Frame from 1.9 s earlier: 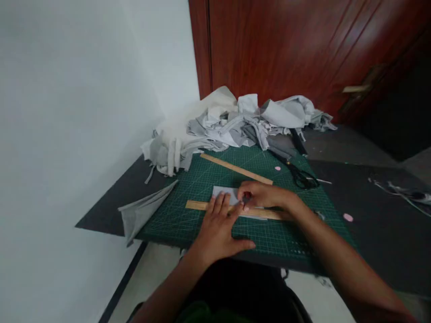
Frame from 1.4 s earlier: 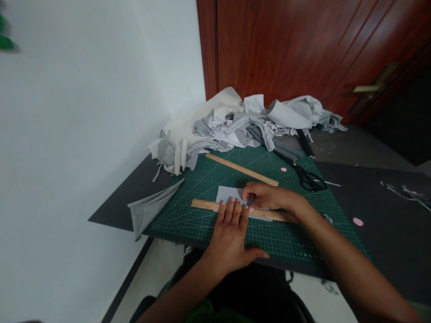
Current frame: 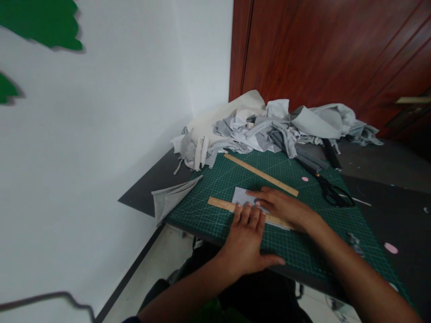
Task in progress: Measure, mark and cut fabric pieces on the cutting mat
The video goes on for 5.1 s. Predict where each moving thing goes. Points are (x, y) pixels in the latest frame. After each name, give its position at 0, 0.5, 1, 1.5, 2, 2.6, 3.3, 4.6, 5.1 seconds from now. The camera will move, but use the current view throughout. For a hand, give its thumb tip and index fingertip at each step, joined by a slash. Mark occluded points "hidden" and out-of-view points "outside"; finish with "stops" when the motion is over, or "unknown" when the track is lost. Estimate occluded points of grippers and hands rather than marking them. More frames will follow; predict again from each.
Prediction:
small pink tailor's chalk: (305, 179) (305, 179) (305, 179) (305, 179) (305, 179) (305, 179) (277, 176) (284, 197) (284, 194)
right hand: (257, 203)/(247, 194) (257, 202)/(246, 194) (258, 202)/(246, 194) (258, 201)/(246, 193) (257, 201)/(246, 192) (257, 201)/(246, 192) (276, 175)/(269, 176) (282, 200)/(280, 200) (283, 197)/(282, 197)

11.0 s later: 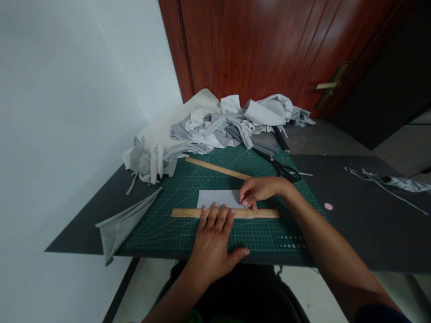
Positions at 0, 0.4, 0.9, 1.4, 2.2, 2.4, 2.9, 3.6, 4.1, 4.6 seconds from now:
small pink tailor's chalk: (245, 204) (246, 195) (247, 193) (245, 202) stops
right hand: (243, 210)/(246, 208) (245, 201)/(247, 199) (246, 199)/(246, 197) (244, 208)/(245, 206) stops

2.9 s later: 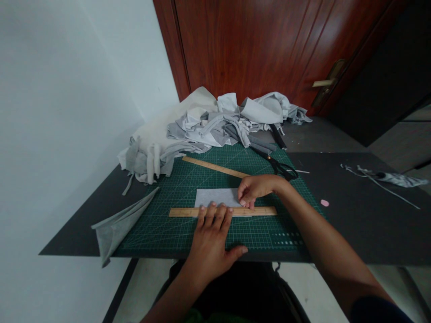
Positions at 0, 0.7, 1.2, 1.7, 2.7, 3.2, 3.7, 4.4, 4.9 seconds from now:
small pink tailor's chalk: (242, 203) (242, 202) (242, 202) (242, 202) (242, 202) (241, 202) (253, 171) (236, 177) hidden
right hand: (241, 209)/(244, 207) (240, 208)/(243, 206) (240, 209)/(244, 206) (240, 209)/(243, 205) (240, 209)/(243, 205) (239, 209)/(242, 205) (248, 172)/(251, 171) (232, 179)/(237, 179) (237, 213)/(234, 206)

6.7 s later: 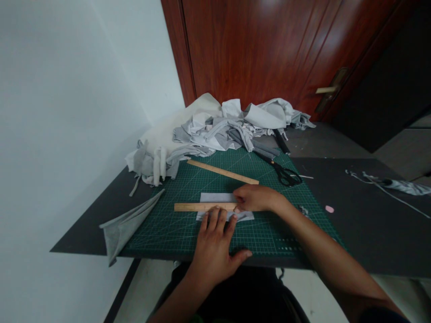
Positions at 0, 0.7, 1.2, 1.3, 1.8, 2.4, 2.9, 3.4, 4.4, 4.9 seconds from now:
wooden ruler: (226, 207) (215, 208) (224, 212) (224, 211) (229, 210) (223, 213) (219, 213) (219, 213) (221, 212) (222, 211)
light gray fabric rectangle: (225, 206) (211, 211) (212, 212) (212, 212) (210, 212) (216, 233) (220, 235) stops
left hand: (249, 254)/(236, 216) (249, 244)/(228, 219) (250, 247)/(227, 216) (250, 247)/(227, 217) (240, 236)/(220, 220) (228, 230)/(236, 223) (236, 236)/(236, 221) (239, 241)/(240, 222) (227, 229)/(231, 214) (227, 229)/(230, 213)
right hand: (238, 212)/(240, 206) (215, 209)/(219, 213) (225, 213)/(235, 216) (228, 213)/(237, 216) (232, 211)/(240, 208) (233, 211)/(236, 206) (231, 208)/(233, 205) (231, 207)/(237, 206) stops

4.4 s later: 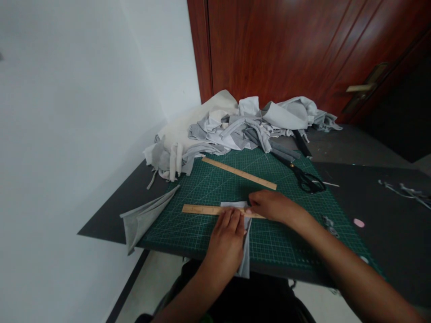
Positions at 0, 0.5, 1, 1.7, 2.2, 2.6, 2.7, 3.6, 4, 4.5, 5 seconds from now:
right hand: (250, 209)/(255, 211) (249, 209)/(253, 211) (251, 210)/(255, 212) (256, 212)/(257, 210) (256, 212)/(257, 210) (244, 189)/(245, 192) (241, 186)/(240, 188) (242, 184)/(241, 183) (241, 182)/(243, 181) (249, 183)/(248, 181) (242, 191)/(243, 189)

